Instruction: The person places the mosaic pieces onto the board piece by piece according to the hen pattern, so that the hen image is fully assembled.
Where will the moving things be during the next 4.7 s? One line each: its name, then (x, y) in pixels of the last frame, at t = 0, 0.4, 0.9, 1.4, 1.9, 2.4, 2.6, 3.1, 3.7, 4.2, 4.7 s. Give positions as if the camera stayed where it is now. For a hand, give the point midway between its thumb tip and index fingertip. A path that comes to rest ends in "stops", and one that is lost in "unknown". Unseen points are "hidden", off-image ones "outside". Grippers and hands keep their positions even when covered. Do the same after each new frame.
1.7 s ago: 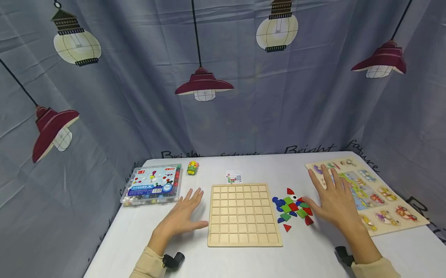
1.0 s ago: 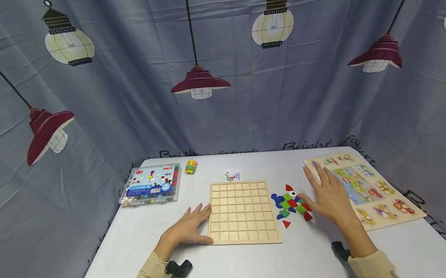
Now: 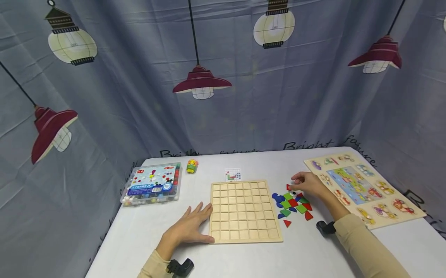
red quarter-circle mosaic piece: (289, 187) (289, 187) (289, 187) (289, 186) (288, 186) (278, 186) (273, 186) (257, 186) (243, 187) (229, 192) (224, 193)
right hand: (295, 185) (293, 188) (292, 188) (292, 189) (290, 188) (281, 188) (276, 188) (260, 189) (246, 191) (233, 194) (229, 195)

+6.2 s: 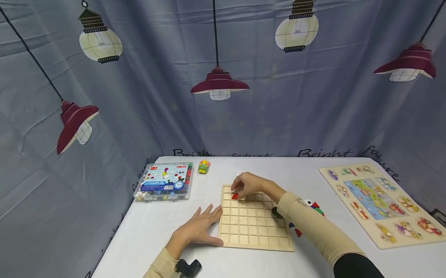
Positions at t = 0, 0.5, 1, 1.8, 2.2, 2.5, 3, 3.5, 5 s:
right hand: (239, 196) (248, 192) (264, 195) (301, 197) (310, 202) stops

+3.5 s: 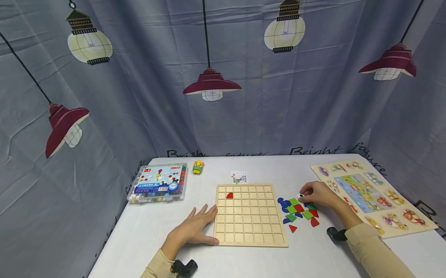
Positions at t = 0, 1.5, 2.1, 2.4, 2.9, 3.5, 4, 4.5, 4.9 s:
white eye mosaic piece: (301, 195) (300, 195) (299, 194) (296, 193) (285, 192) (266, 191) (249, 193) (236, 196) (231, 201)
right hand: (304, 198) (304, 197) (302, 197) (299, 196) (288, 194) (270, 194) (253, 195) (241, 199) (235, 204)

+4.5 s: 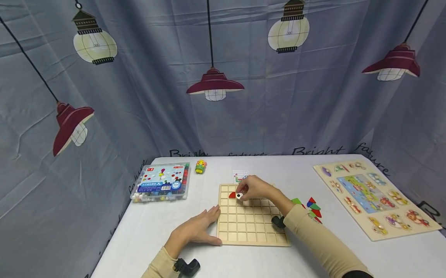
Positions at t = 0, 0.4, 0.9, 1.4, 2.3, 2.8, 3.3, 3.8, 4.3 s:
white eye mosaic piece: (239, 195) (234, 201) stops
right hand: (244, 199) (238, 204) (236, 204) (235, 205) (252, 201) (271, 198) (291, 198) (307, 196) (315, 201)

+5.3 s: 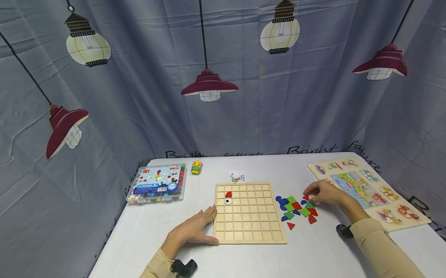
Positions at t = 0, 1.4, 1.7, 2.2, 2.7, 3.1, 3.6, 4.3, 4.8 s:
red triangle mosaic piece: (306, 198) (304, 197) (299, 196) (281, 194) (259, 194) (247, 195) (232, 197) (220, 201) (220, 201)
right hand: (311, 200) (309, 200) (303, 199) (286, 197) (263, 197) (252, 197) (237, 201) (225, 204) (225, 205)

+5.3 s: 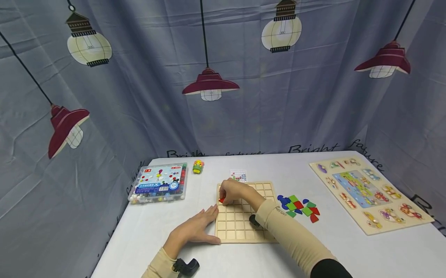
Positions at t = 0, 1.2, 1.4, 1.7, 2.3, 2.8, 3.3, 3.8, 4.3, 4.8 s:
right hand: (227, 204) (239, 204) (245, 205) (253, 204) (272, 203) (285, 206) (294, 208) stops

